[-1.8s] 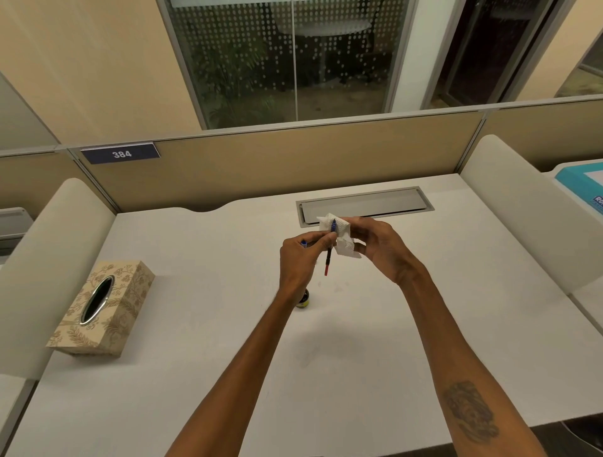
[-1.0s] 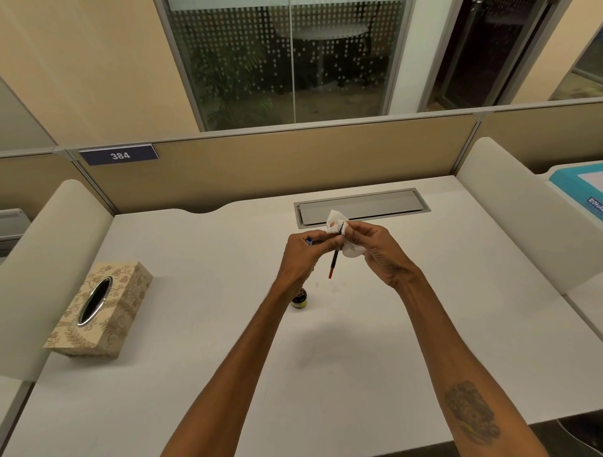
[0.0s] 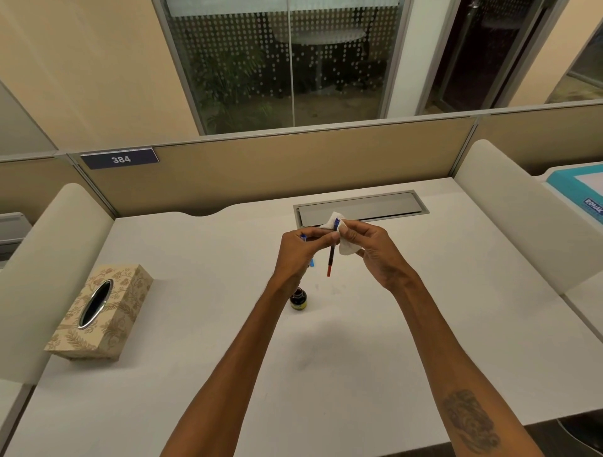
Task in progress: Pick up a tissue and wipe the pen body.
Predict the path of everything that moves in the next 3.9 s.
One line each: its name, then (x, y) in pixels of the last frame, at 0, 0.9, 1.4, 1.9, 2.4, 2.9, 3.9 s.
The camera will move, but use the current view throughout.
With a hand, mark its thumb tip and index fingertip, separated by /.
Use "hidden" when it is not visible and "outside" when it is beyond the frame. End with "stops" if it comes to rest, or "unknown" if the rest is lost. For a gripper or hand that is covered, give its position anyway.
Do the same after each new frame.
crumpled white tissue: (343, 234) (347, 230) (351, 223) stops
blue-tipped fountain pen: (333, 249) (336, 247) (334, 243) (331, 241) (330, 241) (326, 237) (332, 233)
silver-blue pen barrel: (303, 237) (310, 233) (311, 225) (311, 222) (307, 224) (300, 225) (305, 224)
left hand: (333, 236)/(332, 233) (335, 232)/(337, 229) (342, 225)/(339, 228) (342, 224)/(335, 227) (341, 226)/(332, 227) (335, 221)/(326, 222) (341, 221)/(331, 217)
right hand: (342, 228)/(334, 224) (346, 223)/(338, 217) (347, 221)/(343, 215) (344, 220)/(341, 213) (347, 217)/(342, 210) (354, 220)/(353, 211) (354, 217)/(355, 208)

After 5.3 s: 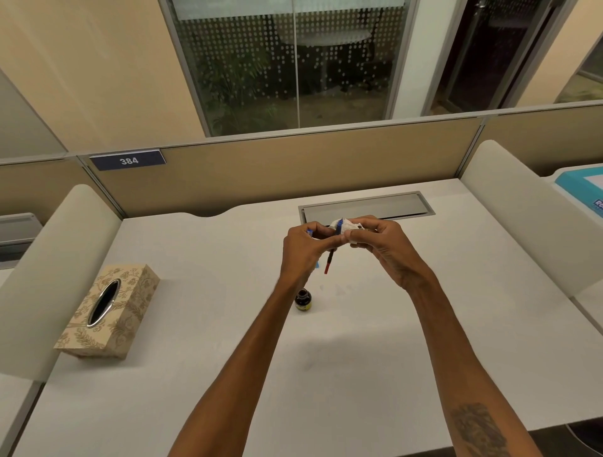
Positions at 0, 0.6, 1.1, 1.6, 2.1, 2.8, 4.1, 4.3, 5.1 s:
crumpled white tissue: (348, 229) (348, 227) (338, 226) (319, 235) (308, 230) (292, 232) (288, 230) (288, 232) (296, 238)
blue-tipped fountain pen: (333, 248) (327, 241) (320, 227) (328, 220) (315, 213) (294, 214) (292, 211) (291, 213) (304, 216)
silver-blue pen barrel: (310, 233) (301, 236) (305, 259) (317, 250) (306, 244) (332, 231) (331, 227) (330, 227) (319, 219)
left hand: (343, 238)/(335, 235) (331, 229)/(327, 230) (312, 212)/(322, 218) (317, 206)/(330, 209) (304, 203)/(315, 203) (281, 205)/(293, 202) (278, 207)/(286, 201) (279, 209)/(285, 202) (288, 215)/(295, 207)
right hand: (348, 233)/(343, 226) (353, 229)/(349, 223) (340, 231)/(341, 220) (320, 239)/(329, 231) (306, 246)/(306, 239) (343, 239)/(342, 233) (345, 235)/(343, 228) (342, 232)/(341, 225) (342, 223)/(329, 223)

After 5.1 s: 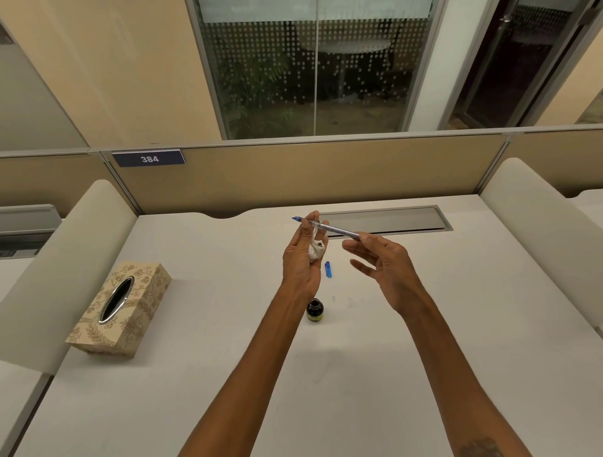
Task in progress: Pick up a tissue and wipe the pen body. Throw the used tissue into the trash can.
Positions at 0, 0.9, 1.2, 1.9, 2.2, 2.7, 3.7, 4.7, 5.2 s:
crumpled white tissue: (317, 249) (322, 256) (320, 256) (323, 257) (323, 257) (325, 257) (324, 265) (301, 289) (300, 283)
blue-tipped fountain pen: (326, 227) (331, 236) (328, 236) (332, 239) (332, 238) (331, 236) (333, 254) (340, 304) (341, 315)
silver-blue pen barrel: (341, 232) (344, 242) (339, 242) (344, 246) (342, 243) (339, 241) (339, 266) (341, 310) (341, 320)
left hand: (310, 226)/(317, 218) (316, 233)/(326, 225) (313, 233)/(323, 225) (318, 232)/(327, 225) (319, 233)/(329, 226) (322, 232)/(331, 225) (323, 241)/(334, 236) (300, 271)/(294, 258) (299, 264)/(300, 251)
right hand: (365, 237)/(351, 236) (361, 242)/(350, 255) (353, 248)/(348, 249) (353, 242)/(345, 250) (351, 241)/(344, 247) (346, 244)/(344, 248) (336, 259)/(335, 259) (341, 313)/(344, 316) (322, 275)/(324, 271)

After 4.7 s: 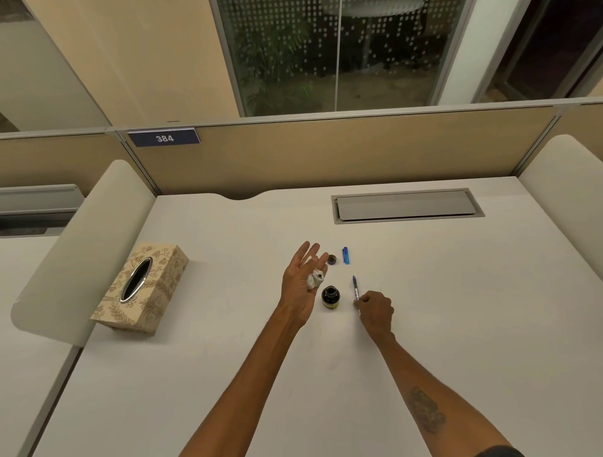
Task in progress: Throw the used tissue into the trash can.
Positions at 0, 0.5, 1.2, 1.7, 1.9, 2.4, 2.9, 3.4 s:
crumpled white tissue: (316, 278) (315, 271) (313, 263) (326, 272) (329, 270) (332, 277) (247, 315) outside
left hand: (315, 260)/(310, 245) (314, 252)/(316, 239) (284, 243)/(316, 232) (294, 246)/(322, 231) (298, 243)/(325, 232) (297, 251)/(332, 235) (215, 295)/(247, 285) outside/(117, 442)
right hand: (358, 302)/(360, 305) (339, 265)/(341, 260) (320, 274)/(316, 265) (331, 276)/(331, 267) (335, 280)/(333, 271) (336, 282)/(335, 280) (249, 317)/(246, 304) outside

